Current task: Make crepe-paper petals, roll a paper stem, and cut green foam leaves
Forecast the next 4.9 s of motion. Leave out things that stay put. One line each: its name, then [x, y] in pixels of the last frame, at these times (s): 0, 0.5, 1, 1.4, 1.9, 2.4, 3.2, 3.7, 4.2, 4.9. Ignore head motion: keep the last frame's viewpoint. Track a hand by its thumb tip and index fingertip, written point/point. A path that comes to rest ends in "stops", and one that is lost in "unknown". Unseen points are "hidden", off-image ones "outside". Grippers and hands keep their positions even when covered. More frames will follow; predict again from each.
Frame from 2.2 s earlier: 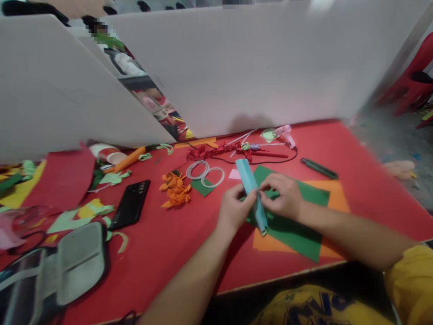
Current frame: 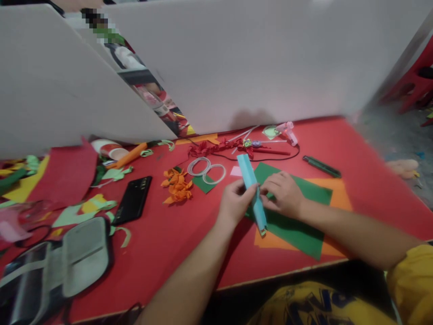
light blue rolled paper tube: [253, 195] [250, 194] [245, 190] [247, 189] [251, 193] [245, 188] [237, 186] stops
left hand: [258, 185]/[256, 191] [255, 182]/[255, 186] [248, 177]/[249, 180] [251, 176]/[251, 179] [252, 175]/[257, 177] [244, 169]/[245, 176] [229, 171]/[235, 180] stops
right hand: [261, 193]/[262, 195] [259, 201]/[261, 203] [267, 194]/[269, 197] [344, 114]/[346, 115] unknown

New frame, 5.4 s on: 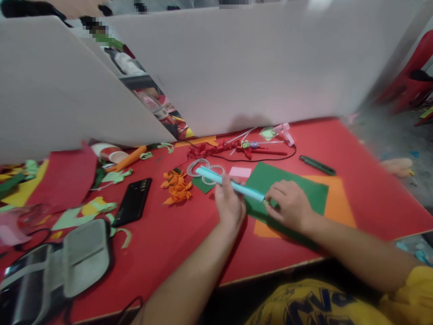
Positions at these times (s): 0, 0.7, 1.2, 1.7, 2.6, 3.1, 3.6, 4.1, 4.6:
light blue rolled paper tube: [231, 184] [233, 185] [238, 187] [240, 188] [243, 186] [251, 191] [250, 189] [253, 191] [253, 192]
pink hot glue gun: [284, 133] [284, 133] [284, 133] [284, 133] [284, 133] [283, 129] [280, 160] stops
left hand: [225, 172]/[229, 180] [226, 174]/[233, 180] [230, 171]/[235, 180] [235, 171]/[238, 179] [234, 168]/[246, 174] [254, 177]/[255, 179] [253, 177]/[252, 173] [257, 180]/[251, 171] [253, 179]/[254, 171]
right hand: [266, 202]/[267, 204] [264, 206]/[266, 206] [263, 213]/[264, 211] [264, 217]/[264, 220] [276, 164]/[280, 166] [280, 136]/[284, 136] [275, 169]/[279, 170] [271, 172]/[275, 175] [271, 172]/[267, 165]

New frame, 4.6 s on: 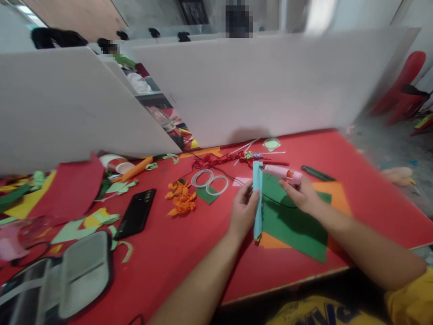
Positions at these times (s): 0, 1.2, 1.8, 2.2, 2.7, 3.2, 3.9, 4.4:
light blue rolled paper tube: [258, 202] [257, 201] [256, 201] [255, 200] [255, 199] [252, 198] [250, 197] [248, 196]
pink hot glue gun: [284, 173] [283, 175] [282, 179] [281, 179] [279, 182] [277, 187] [275, 191] [274, 195]
right hand: [276, 183]/[271, 175] [274, 187]/[274, 187] [273, 190]/[283, 192] [274, 189]/[282, 192] [272, 193]/[282, 194] [272, 196]/[281, 198] [271, 199]/[280, 202] [269, 205]/[265, 202]

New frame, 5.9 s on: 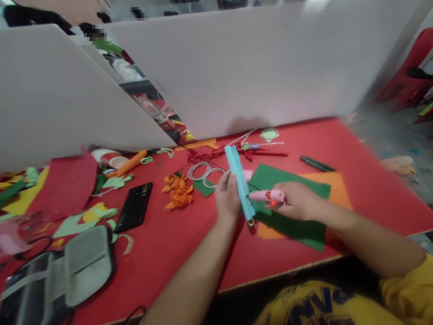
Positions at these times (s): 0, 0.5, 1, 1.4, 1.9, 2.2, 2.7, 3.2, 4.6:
light blue rolled paper tube: [240, 185] [237, 184] [236, 183] [236, 183] [235, 182] [234, 182] [233, 182] stops
left hand: [233, 172]/[239, 175] [230, 171]/[236, 178] [228, 171]/[235, 181] [228, 171]/[235, 182] [227, 169]/[233, 183] [226, 168]/[231, 184] [225, 169]/[231, 183] [225, 169]/[230, 183] [221, 169]/[227, 182]

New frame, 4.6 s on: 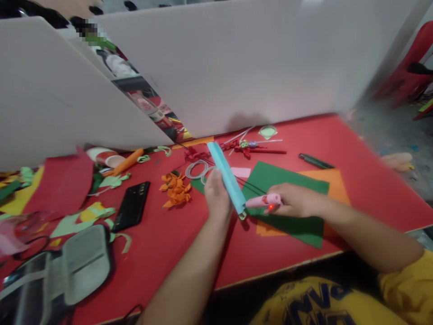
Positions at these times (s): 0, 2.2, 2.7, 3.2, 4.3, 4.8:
light blue rolled paper tube: [227, 179] [226, 177] [237, 178] [242, 177] [235, 170] [232, 172]
pink hot glue gun: [266, 200] [294, 151] [285, 128] [279, 128] [282, 130] [282, 130]
left hand: [218, 167]/[225, 180] [213, 166]/[219, 174] [227, 167]/[231, 177] [233, 168]/[236, 171] [224, 169]/[226, 171] [221, 169]/[225, 171]
right hand: [267, 214]/[258, 213] [283, 156]/[283, 158] [281, 136]/[280, 133] [282, 133]/[285, 129] [268, 185]/[275, 186] [265, 187]/[270, 192]

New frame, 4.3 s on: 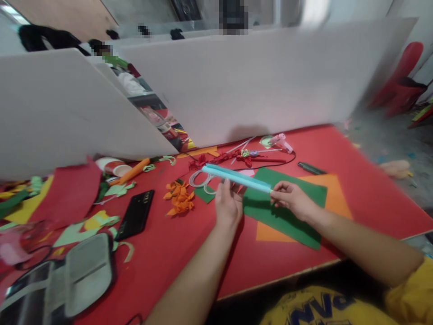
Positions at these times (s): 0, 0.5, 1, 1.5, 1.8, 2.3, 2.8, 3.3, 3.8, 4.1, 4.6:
light blue rolled paper tube: [237, 179] [234, 180] [236, 181] [235, 180] [236, 180] [236, 180] [244, 182] [247, 185] [251, 187] [252, 189] [255, 196]
left hand: [227, 178]/[229, 180] [225, 178]/[227, 179] [226, 177]/[229, 178] [224, 177]/[226, 179] [225, 179]/[227, 179] [226, 178]/[228, 179] [235, 181]/[235, 181] [241, 185]/[241, 184] [250, 188]/[247, 185] [245, 191]/[241, 187] [256, 203]/[247, 194]
right hand: [269, 193]/[275, 193] [266, 195]/[270, 200] [266, 195]/[269, 202] [268, 200]/[268, 198] [268, 200]/[269, 203] [268, 198]/[270, 196] [269, 192]/[268, 188] [271, 195]/[270, 186] [271, 196]/[267, 192] stops

